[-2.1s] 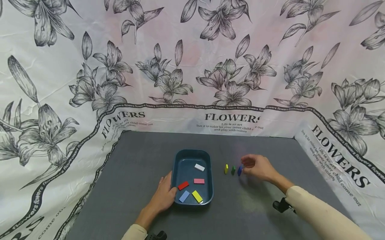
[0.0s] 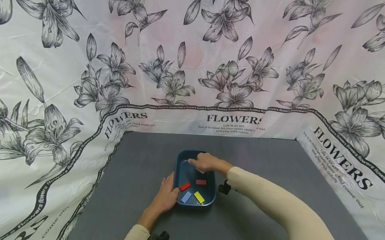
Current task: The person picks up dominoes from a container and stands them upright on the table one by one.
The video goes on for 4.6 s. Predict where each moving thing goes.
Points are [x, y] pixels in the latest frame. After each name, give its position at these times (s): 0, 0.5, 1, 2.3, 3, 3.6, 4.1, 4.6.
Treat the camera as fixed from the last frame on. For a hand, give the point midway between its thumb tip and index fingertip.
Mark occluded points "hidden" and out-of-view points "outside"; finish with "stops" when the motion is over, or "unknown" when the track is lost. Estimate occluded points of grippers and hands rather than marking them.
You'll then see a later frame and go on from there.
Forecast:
white domino: [200, 171] [197, 173] [192, 175] [178, 172] [177, 173] [192, 160] [222, 143] [249, 145]
right hand: [197, 164] [197, 166] [193, 167] [183, 169] [180, 170] [194, 157] [225, 141] [250, 143]

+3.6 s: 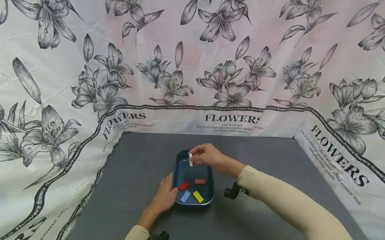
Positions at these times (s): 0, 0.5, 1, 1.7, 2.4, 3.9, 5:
white domino: [191, 159] [220, 142] [247, 144] [251, 162] [248, 171] stops
right hand: [193, 157] [223, 140] [248, 142] [253, 160] [250, 170] [253, 152] [212, 154]

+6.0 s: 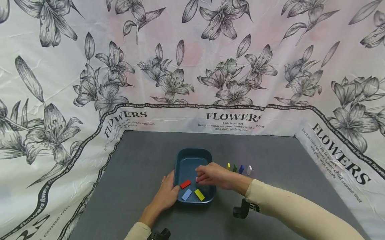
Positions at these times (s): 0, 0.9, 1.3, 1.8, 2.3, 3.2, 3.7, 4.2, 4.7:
red domino: [185, 184] [185, 184] [184, 185] [181, 183] [178, 181] [178, 179] [178, 181] [186, 172] [198, 166]
right hand: [200, 171] [192, 176] [189, 174] [185, 174] [182, 175] [180, 180] [181, 180] [189, 171] [201, 165]

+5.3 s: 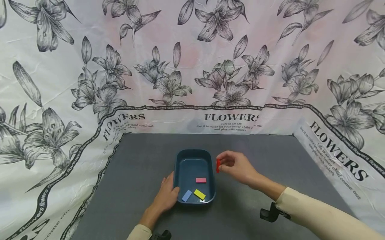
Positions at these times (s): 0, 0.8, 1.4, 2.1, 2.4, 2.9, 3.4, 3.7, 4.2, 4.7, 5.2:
red domino: [218, 166] [234, 172] [231, 176] [230, 179] stops
right hand: [221, 163] [237, 171] [234, 176] [232, 179] [232, 179] [233, 179] [235, 174] [231, 169] [218, 169] [205, 178] [195, 183]

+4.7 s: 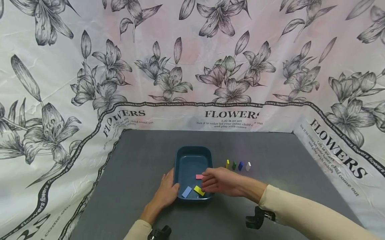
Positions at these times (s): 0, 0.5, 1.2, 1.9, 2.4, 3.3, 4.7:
light blue domino: [186, 192] [186, 192] [185, 190] [180, 184] [178, 178] [178, 171] [189, 161]
right hand: [205, 176] [196, 180] [191, 182] [186, 177] [183, 169] [182, 169] [191, 160]

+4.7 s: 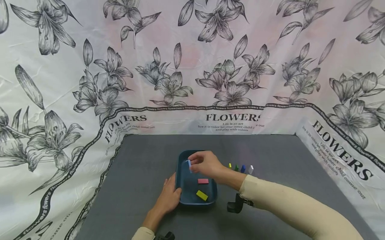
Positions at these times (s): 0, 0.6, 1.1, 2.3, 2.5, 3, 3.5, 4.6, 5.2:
light blue domino: [190, 165] [218, 156] [243, 163] [241, 181] [240, 181] [239, 182] [239, 182] hidden hidden
right hand: [192, 164] [221, 155] [245, 161] [243, 180] [243, 180] [243, 180] [241, 171] [209, 176] [203, 185]

